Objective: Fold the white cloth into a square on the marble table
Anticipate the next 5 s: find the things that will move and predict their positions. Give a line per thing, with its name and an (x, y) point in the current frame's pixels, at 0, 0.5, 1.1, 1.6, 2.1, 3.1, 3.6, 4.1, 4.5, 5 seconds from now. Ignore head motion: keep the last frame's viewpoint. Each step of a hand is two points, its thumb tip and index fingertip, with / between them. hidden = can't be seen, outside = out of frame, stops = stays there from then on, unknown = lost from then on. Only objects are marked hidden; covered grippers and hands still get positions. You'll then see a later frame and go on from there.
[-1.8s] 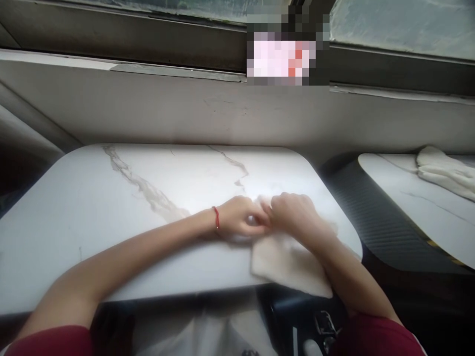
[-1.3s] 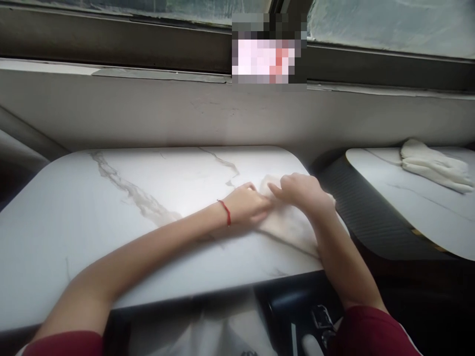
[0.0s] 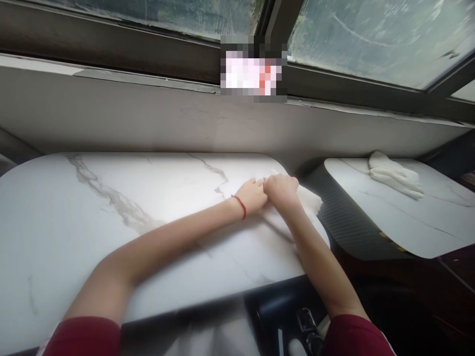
folded white cloth: (289, 205) (233, 171) (248, 232) (237, 184) (214, 182) (212, 208) (199, 170) (183, 198) (180, 225) (168, 262)
left hand: (266, 203)/(260, 205) (240, 191)/(238, 192) (230, 202)/(236, 204) (220, 184)/(222, 185) (226, 202)/(219, 203) unknown
right hand: (270, 182)/(268, 190) (241, 177)/(232, 172) (237, 202)/(243, 213) (237, 189)/(240, 191) (233, 185)/(226, 184) (234, 218)/(214, 205) (215, 199)/(203, 190) (212, 197)/(207, 187) (202, 231)/(210, 236) (195, 258)/(199, 263)

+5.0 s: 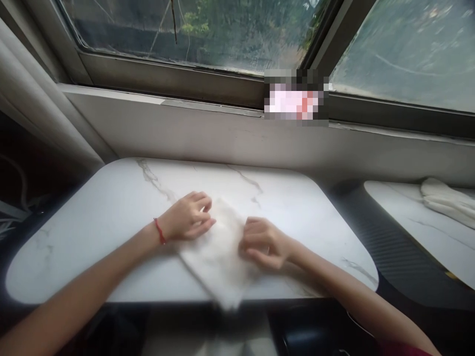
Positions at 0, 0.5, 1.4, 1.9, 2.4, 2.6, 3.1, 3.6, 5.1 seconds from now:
folded white cloth: (219, 252) (234, 235) (193, 182) (197, 248) (172, 240) (172, 220) (182, 193) (184, 205) (145, 175)
left hand: (213, 221)/(204, 229) (219, 246)/(226, 244) (191, 196)/(193, 191) (194, 217)/(185, 227) (185, 204)/(172, 214) (185, 199)/(181, 203) (181, 188)/(184, 183) (187, 196)/(172, 212) (160, 181)/(155, 175)
right hand: (246, 251)/(245, 258) (246, 221)/(232, 212) (203, 217)/(195, 205) (195, 285)/(185, 289) (204, 231)/(195, 230) (202, 226)/(190, 220) (201, 219)/(198, 203) (202, 215)/(196, 201) (160, 195)/(159, 194)

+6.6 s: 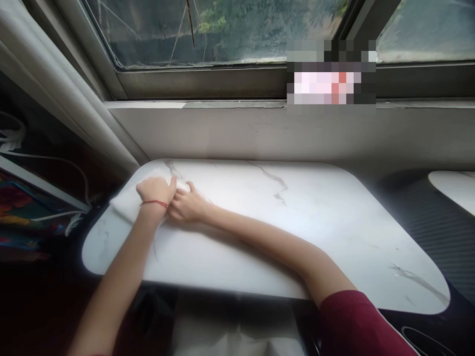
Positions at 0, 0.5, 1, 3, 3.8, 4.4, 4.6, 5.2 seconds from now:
folded white cloth: (142, 198) (196, 174) (198, 253) (216, 241) (210, 173) (248, 199) (261, 219) (258, 243)
right hand: (166, 210)/(167, 204) (182, 195)/(192, 184) unknown

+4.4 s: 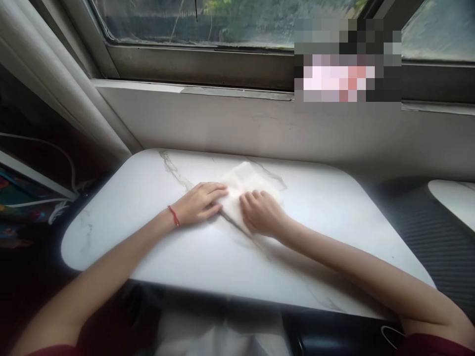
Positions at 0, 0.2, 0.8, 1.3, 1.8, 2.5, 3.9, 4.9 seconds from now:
folded white cloth: (245, 198) (257, 219) (253, 245) (254, 197) (267, 187) (280, 238) (367, 213) (307, 178)
left hand: (221, 207)/(230, 197) (221, 210)/(231, 205) (225, 222)/(228, 222) (229, 223)/(242, 201) (230, 226)/(242, 212) (238, 240)/(249, 232) (317, 237)/(332, 226) (312, 215)/(319, 203)
right hand: (246, 213)/(246, 206) (246, 224)/(250, 223) (221, 240)/(245, 241) (238, 194)/(247, 191) (255, 178)/(257, 177) (268, 215)/(265, 221) (332, 197)/(333, 202) (306, 188)/(297, 182)

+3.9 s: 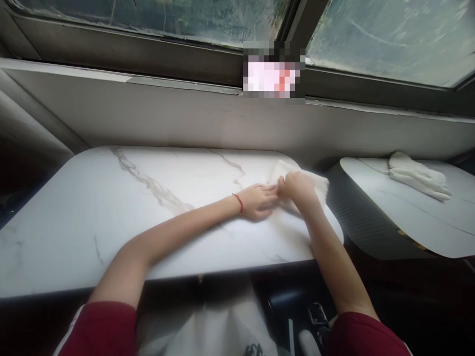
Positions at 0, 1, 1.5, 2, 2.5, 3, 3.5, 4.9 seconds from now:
folded white cloth: (301, 188) (259, 166) (250, 164) (261, 192) (265, 217) (244, 173) (237, 167) (223, 179)
left hand: (269, 213)/(279, 202) (265, 196)/(270, 185) (260, 184)/(257, 177) (255, 184)/(255, 185) (258, 202)/(259, 203) (238, 170)/(239, 167) (228, 164)/(229, 162) (242, 191)/(242, 176)
right hand: (278, 179)/(281, 183) (259, 174)/(252, 170) (259, 176)/(251, 170) (264, 187)/(262, 192) (265, 199)/(265, 207) (250, 185)/(242, 174) (248, 185)/(240, 176) (243, 203)/(235, 206)

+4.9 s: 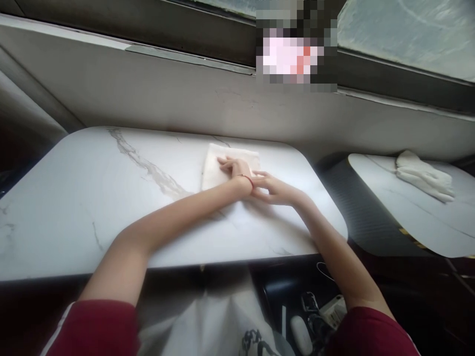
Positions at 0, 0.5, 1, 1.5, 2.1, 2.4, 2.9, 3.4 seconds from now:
folded white cloth: (229, 168) (213, 150) (199, 187) (199, 225) (192, 170) (197, 154) (189, 171) (167, 210)
left hand: (247, 181)/(247, 166) (216, 152)/(213, 149) (195, 182)/(189, 184) (203, 201)/(196, 207) (184, 167)/(185, 164) (189, 171)/(193, 161) (181, 165)/(176, 172) (178, 186)/(165, 197)
right hand: (250, 193)/(240, 197) (218, 178)/(212, 163) (213, 204)/(210, 202) (207, 249)/(219, 245) (211, 193)/(203, 180) (216, 177)/(209, 164) (210, 194)/(205, 196) (201, 218)/(195, 226)

